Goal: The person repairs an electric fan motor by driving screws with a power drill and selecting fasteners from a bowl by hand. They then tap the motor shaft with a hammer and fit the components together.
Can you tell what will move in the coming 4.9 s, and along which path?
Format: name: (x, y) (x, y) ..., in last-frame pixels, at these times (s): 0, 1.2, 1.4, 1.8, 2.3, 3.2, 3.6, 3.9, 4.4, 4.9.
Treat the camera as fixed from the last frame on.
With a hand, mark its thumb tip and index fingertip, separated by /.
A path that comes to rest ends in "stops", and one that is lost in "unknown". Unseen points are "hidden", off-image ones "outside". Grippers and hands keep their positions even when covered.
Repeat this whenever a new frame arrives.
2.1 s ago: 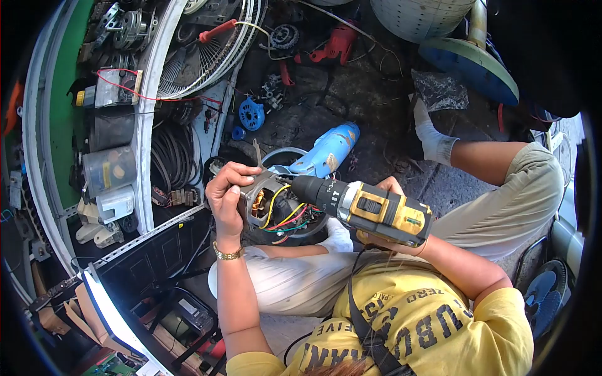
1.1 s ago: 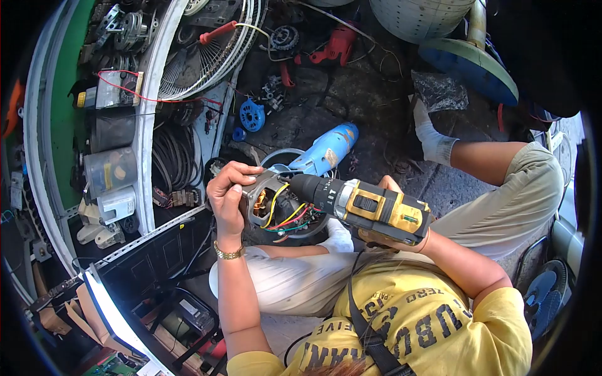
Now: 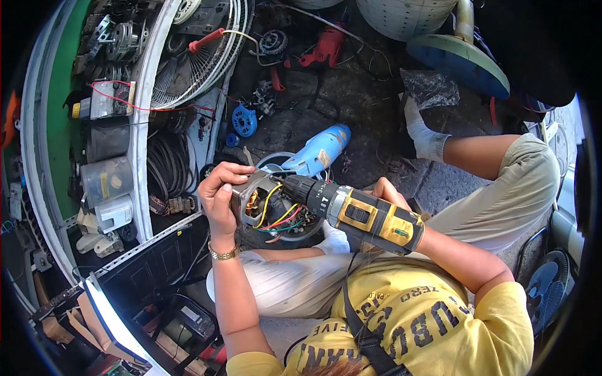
yellow and black cordless drill: (365, 214) (356, 216) (356, 218) (361, 206) (379, 132) (381, 122) stops
fan motor with blue plastic neck: (259, 198) (256, 199) (256, 197) (260, 190) (233, 172) (322, 195) (272, 181) (264, 193) (257, 196) (256, 188)
left hand: (230, 188)/(244, 182) (230, 188)/(241, 185) (231, 186)/(241, 183) (234, 179)/(245, 177) (206, 150)/(223, 151) (336, 202)/(333, 192) (287, 205)/(232, 167) (287, 218)/(230, 178) (277, 218)/(227, 188) (276, 214)/(230, 185)
right hand: (355, 231)/(375, 202) (355, 225)/(360, 193) (355, 222)/(361, 192) (353, 223)/(368, 189) (372, 172)/(368, 136) (251, 131)/(229, 122) (300, 125)/(307, 117) (295, 146)/(316, 141) (300, 157)/(297, 150) (296, 143)/(301, 135)

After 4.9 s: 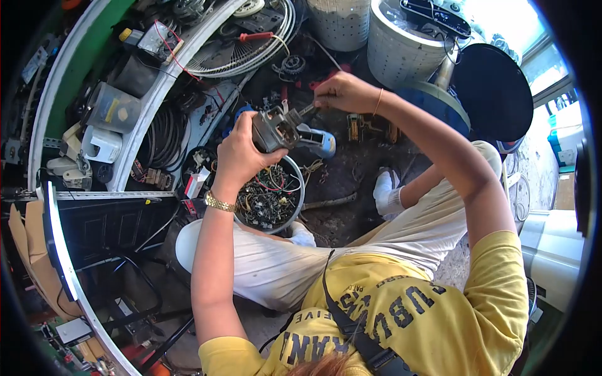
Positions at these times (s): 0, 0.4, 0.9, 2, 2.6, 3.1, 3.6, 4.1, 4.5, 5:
fan motor with blue plastic neck: (276, 129) (269, 109) (264, 121) (267, 131) (272, 116) (268, 116) (284, 128) (282, 128) (280, 128) (275, 129)
claw hammer: (324, 203) (324, 203) (331, 204) (359, 65) (333, 125) (342, 192) (345, 201) stops
left hand: (284, 153)/(257, 120) (281, 126)/(251, 99) (273, 145)/(252, 107) (280, 154)/(253, 119) (286, 133)/(252, 108) (280, 132)/(248, 107) (294, 151)/(266, 115) (293, 153)/(266, 115) (293, 150)/(266, 115) (288, 149)/(258, 116)
right hand: (316, 104)/(319, 103) (322, 186)/(323, 184) (340, 207)/(335, 200) (362, 87)/(359, 72) (334, 149)/(334, 130) (341, 184)/(336, 169) (326, 97)/(334, 103) (324, 99)/(330, 103) (321, 100)/(329, 104) (312, 97)/(324, 108)

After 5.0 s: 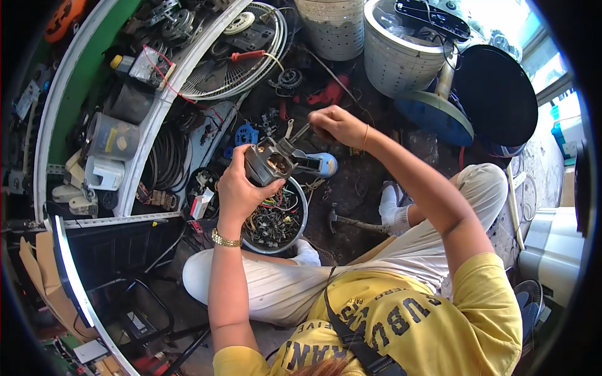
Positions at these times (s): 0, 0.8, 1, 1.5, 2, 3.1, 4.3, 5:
fan motor with blue plastic neck: (270, 161) (274, 145) (274, 154) (272, 163) (269, 165) (282, 167) stops
claw hammer: (347, 221) (347, 221) (340, 218) (378, 134) (359, 154) (338, 116) hidden hidden
left hand: (284, 181)/(252, 149) (289, 160)/(260, 132) (287, 169)/(257, 139) (285, 179)/(258, 146) (281, 183)/(255, 149) (292, 191)/(267, 148) (294, 185)/(265, 140) (294, 187)/(268, 143)
right hand: (306, 123)/(320, 133) (318, 199)/(327, 174) (349, 234)/(347, 214) (368, 147)/(364, 136) (346, 157)/(335, 160) (326, 129)/(320, 125) (315, 128)/(322, 126) (322, 129)/(328, 128)

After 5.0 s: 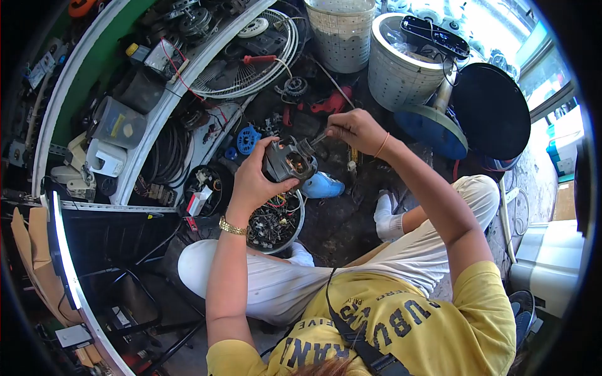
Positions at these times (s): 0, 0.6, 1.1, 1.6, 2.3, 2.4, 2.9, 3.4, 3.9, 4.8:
fan motor with blue plastic neck: (290, 160) (300, 143) (367, 134) (370, 130) (358, 126) (357, 125) (340, 125) (298, 150) (305, 141) (314, 143)
round metal bowl of screws: (272, 218) (272, 218) (272, 214) (252, 225) (230, 238) (238, 231) stops
left hand: (298, 182)/(276, 139) (281, 159)/(274, 125) (242, 240)/(241, 236) (227, 247)/(226, 241) (202, 249)/(193, 244) (192, 228)/(188, 222) (261, 196)/(244, 155) (294, 181)/(282, 124) (299, 171)/(295, 111) (315, 173)/(306, 155)
right hand: (328, 130)/(333, 130) (307, 181)/(312, 131) (360, 165)/(355, 148) (363, 156)/(359, 144) (354, 154)/(350, 131) (355, 153)/(350, 130) (355, 135)/(338, 129) (326, 164)/(317, 145) (326, 168)/(324, 132) (348, 147)/(333, 122)

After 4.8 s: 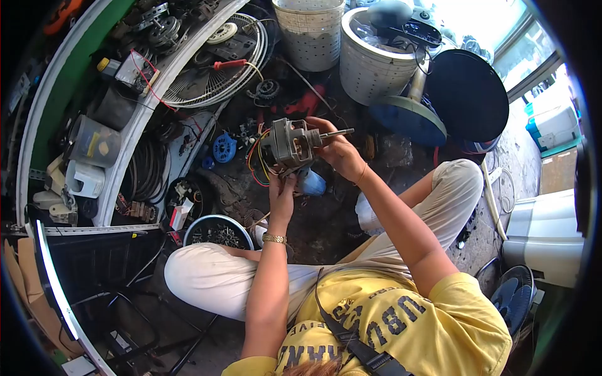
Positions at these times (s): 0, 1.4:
fan motor with blue plastic neck: (291, 144) (271, 156)
left hand: (294, 174)/(283, 157) (277, 181)/(278, 181)
right hand: (325, 145)/(308, 120) (298, 162)/(297, 157)

